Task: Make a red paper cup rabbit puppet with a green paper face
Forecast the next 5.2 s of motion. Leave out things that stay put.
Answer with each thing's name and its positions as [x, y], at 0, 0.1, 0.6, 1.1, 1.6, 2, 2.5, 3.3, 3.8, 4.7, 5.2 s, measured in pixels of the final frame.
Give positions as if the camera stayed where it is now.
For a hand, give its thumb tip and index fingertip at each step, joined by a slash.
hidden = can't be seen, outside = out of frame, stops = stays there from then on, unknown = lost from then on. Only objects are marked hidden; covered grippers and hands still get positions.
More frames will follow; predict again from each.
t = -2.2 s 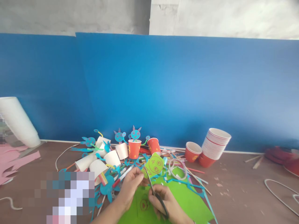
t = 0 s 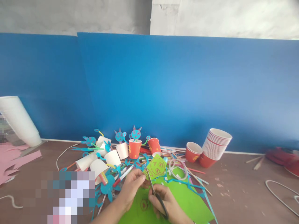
green paper rabbit face: [158, 166] [158, 166] [158, 166] [159, 169] [160, 169] [160, 172] [161, 174] [161, 175] [162, 180] [161, 184] [162, 185]
right hand: [146, 196]/[150, 199] [145, 196]/[150, 199] [144, 197]/[150, 200] [145, 196]/[150, 200] [146, 197]/[149, 198] [147, 197]/[150, 199] [148, 199]/[150, 202] [148, 198]/[151, 202] [148, 199]/[152, 201] stops

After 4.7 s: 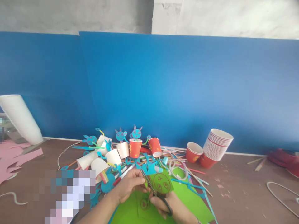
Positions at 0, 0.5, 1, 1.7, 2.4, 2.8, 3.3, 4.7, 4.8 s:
black-handled scissors: [155, 194] [155, 194] [156, 193] [161, 183] [158, 186] [156, 186] [155, 190] stops
green paper rabbit face: [162, 184] [162, 185] [159, 185] [159, 173] [151, 176] [137, 165] [139, 170] stops
left hand: [147, 180]/[142, 182] [147, 181]/[143, 182] [146, 178]/[142, 180] [144, 198]/[150, 192] [149, 183]/[145, 182] [144, 170]/[142, 176] [148, 175]/[150, 178] [148, 176]/[148, 175] [147, 175]/[147, 174]
right hand: [149, 200]/[152, 202] [149, 201]/[152, 204] [148, 198]/[150, 196] [151, 186]/[155, 185] [150, 189]/[153, 187] [151, 186]/[150, 185] [147, 191]/[146, 190] [148, 189]/[149, 195] [148, 189]/[149, 195]

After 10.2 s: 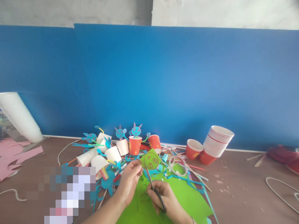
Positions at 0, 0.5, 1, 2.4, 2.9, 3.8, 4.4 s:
green paper rabbit face: [151, 160] [152, 160] [154, 162] [154, 162] [154, 163] [155, 165] [156, 167]
left hand: [142, 166]/[141, 167] [143, 167]/[141, 173] [146, 170]/[144, 176] [146, 171]/[145, 177] stops
right hand: [144, 191]/[148, 194] [145, 190]/[148, 193] [145, 190]/[147, 191] [144, 189]/[148, 192] [144, 190]/[148, 192] [144, 190]/[148, 192] [146, 189]/[147, 179]

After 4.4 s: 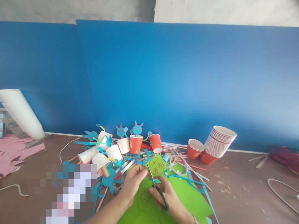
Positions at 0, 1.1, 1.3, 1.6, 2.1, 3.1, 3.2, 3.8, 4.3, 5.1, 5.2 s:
black-handled scissors: [155, 185] [156, 185] [156, 185] [155, 185] [156, 185] [155, 186] [155, 186] [158, 181] [158, 212] [158, 178] [156, 182]
green paper rabbit face: [156, 166] [158, 169] [158, 170] [159, 172] [158, 173] [159, 175] [159, 175] [163, 173] [155, 166] [144, 156] [144, 156]
left hand: [148, 170]/[145, 177] [149, 170]/[146, 176] [147, 167]/[146, 177] [148, 167]/[145, 177] [148, 167]/[145, 177] [148, 170]/[146, 179] [147, 170]/[145, 178] [146, 191]/[151, 195] unknown
right hand: [146, 188]/[148, 178] [147, 188]/[150, 181] [147, 189]/[149, 181] [147, 189]/[148, 186] [147, 189]/[148, 185] [147, 191]/[147, 185] [147, 191]/[147, 185] [153, 185]/[162, 201] outside/[158, 221] [154, 180]/[152, 179] [150, 186]/[148, 184]

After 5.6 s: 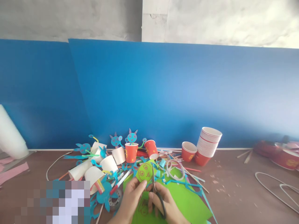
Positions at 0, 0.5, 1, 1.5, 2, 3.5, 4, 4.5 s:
green paper rabbit face: [145, 172] [145, 174] [145, 174] [145, 176] [144, 176] [142, 179] stops
left hand: [149, 181]/[148, 183] [149, 181]/[144, 196] [148, 181]/[143, 197] [149, 184]/[143, 199] [148, 183]/[141, 197] [148, 180]/[148, 187] [148, 181]/[150, 186] [147, 181]/[147, 188]
right hand: [148, 192]/[147, 194] [149, 191]/[150, 195] [150, 189]/[150, 188] [150, 189]/[152, 190] stops

